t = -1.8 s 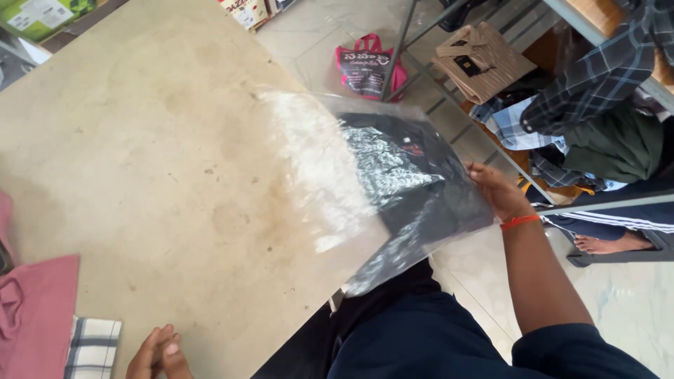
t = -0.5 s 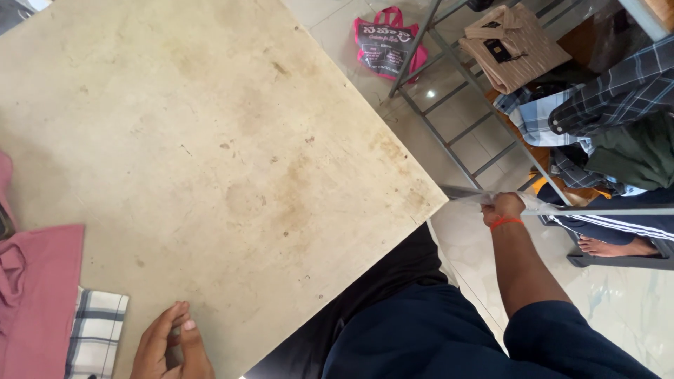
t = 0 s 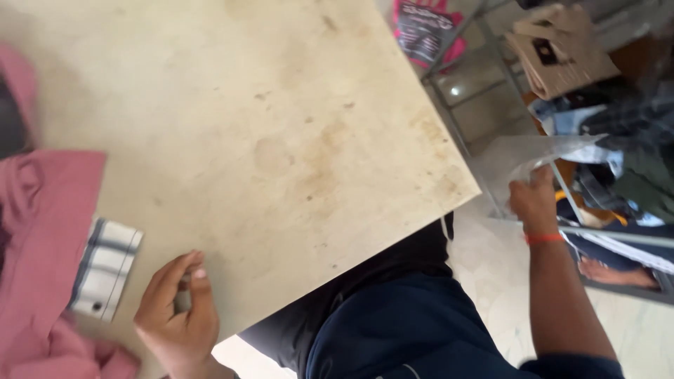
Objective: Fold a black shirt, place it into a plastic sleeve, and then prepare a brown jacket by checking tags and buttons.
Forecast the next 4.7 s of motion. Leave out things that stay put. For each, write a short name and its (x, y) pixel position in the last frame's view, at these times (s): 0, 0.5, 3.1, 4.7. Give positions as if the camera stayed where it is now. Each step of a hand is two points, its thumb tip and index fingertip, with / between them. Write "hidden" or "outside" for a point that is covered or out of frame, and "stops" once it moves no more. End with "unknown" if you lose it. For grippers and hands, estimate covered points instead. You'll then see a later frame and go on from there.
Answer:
black shirt in clear plastic sleeve: (516, 168) (380, 272) (184, 355) (184, 355)
brown jacket: hidden outside outside (186, 156)
left hand: (196, 268)/(193, 252) (301, 340)/(289, 319) outside outside
right hand: (512, 189)/(511, 185) (337, 286)/(328, 285) (341, 268)/(336, 264) (285, 255)/(272, 243)

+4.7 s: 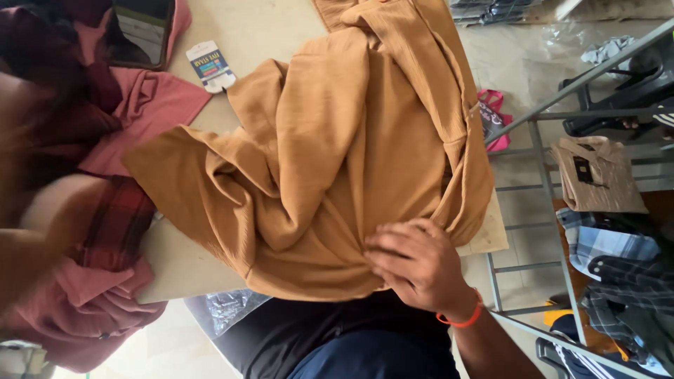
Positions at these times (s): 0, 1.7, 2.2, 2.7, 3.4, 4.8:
brown jacket: (353, 158) (454, 213) (452, 240) (439, 229) (445, 340) (435, 302)
red and black plaid shirt: (68, 158) (66, 191) stops
left hand: (180, 233)/(130, 131) (237, 263)/(250, 238) (331, 245)/(302, 205) (345, 252)/(345, 221) (387, 362)/(414, 346) (220, 311)/(228, 277)

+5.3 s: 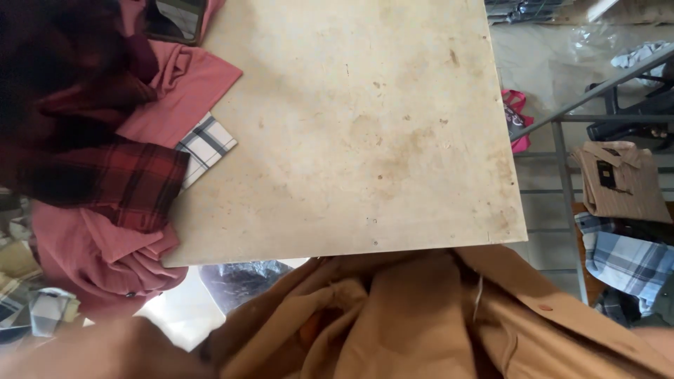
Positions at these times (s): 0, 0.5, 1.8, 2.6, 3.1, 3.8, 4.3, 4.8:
brown jacket: (421, 316) (395, 167) (454, 159) (388, 204) (430, 306) (368, 124) (385, 114) (382, 117)
left hand: (69, 352)/(85, 328) (258, 32)/(264, 57) (456, 196)/(481, 108) (195, 139)/(196, 131) (57, 173)/(34, 148) (297, 52)/(267, 41) (280, 53)/(253, 45) (268, 47)/(256, 36)

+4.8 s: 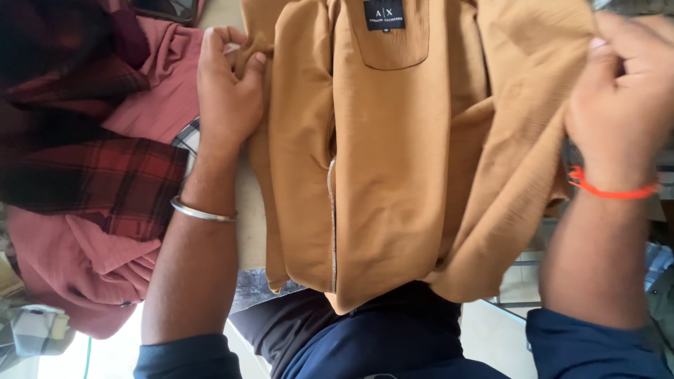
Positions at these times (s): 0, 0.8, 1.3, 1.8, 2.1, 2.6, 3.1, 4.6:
brown jacket: (395, 147) (386, 152) (407, 158) (413, 169) (417, 160) (417, 155) stops
left hand: (258, 54)/(242, 41) (298, 90)/(310, 38) (318, 148)/(353, 107) (353, 92)/(348, 92) (361, 68)/(359, 66) (360, 70)/(355, 57) (364, 69)/(356, 61) (365, 49)/(358, 44)
right hand: (605, 69)/(591, 39) (392, 80)/(403, 75) (447, 34)/(437, 33) (430, 61)/(415, 45) (429, 59)/(432, 43) (408, 66)/(433, 33) (408, 71)/(416, 54) (441, 53)/(437, 45)

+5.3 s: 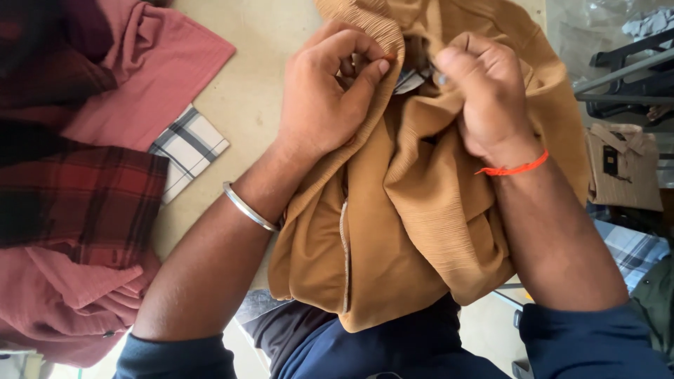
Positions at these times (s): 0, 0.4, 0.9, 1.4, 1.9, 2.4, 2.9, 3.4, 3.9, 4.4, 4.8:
left hand: (380, 65)/(375, 61) (377, 65)/(374, 56) (375, 54)/(370, 48) (379, 58)/(372, 53) (383, 63)/(376, 58) (384, 63)/(378, 57) (383, 64)/(375, 58) (384, 64)/(377, 60) (390, 64)/(383, 74) (394, 71)/(383, 76) (391, 76)/(381, 78)
right hand: (452, 57)/(450, 68) (428, 61)/(433, 59) (440, 73)/(437, 55) (437, 75)/(430, 60) (436, 54)/(431, 60) (431, 66)/(431, 68) (448, 70)/(442, 73) (437, 69)/(434, 77) (418, 72)/(417, 74) (443, 57)/(448, 73) (426, 79)/(428, 78)

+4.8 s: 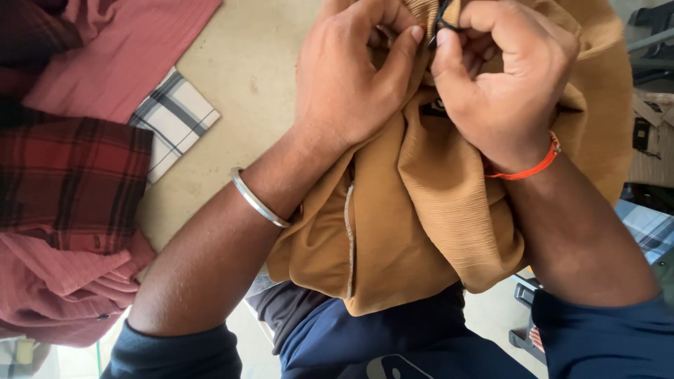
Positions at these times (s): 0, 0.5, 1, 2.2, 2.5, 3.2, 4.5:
left hand: (415, 32)/(402, 35) (417, 32)/(406, 24) (425, 19)/(418, 42) (417, 16)/(426, 25) (421, 19)/(426, 32) (423, 19)/(422, 32) (428, 26)/(433, 34)
right hand: (459, 38)/(463, 37) (458, 45)/(461, 42) (446, 28)/(458, 42) (467, 20)/(455, 35) (458, 27)/(441, 44) (467, 25)/(451, 50) (445, 38)/(447, 43)

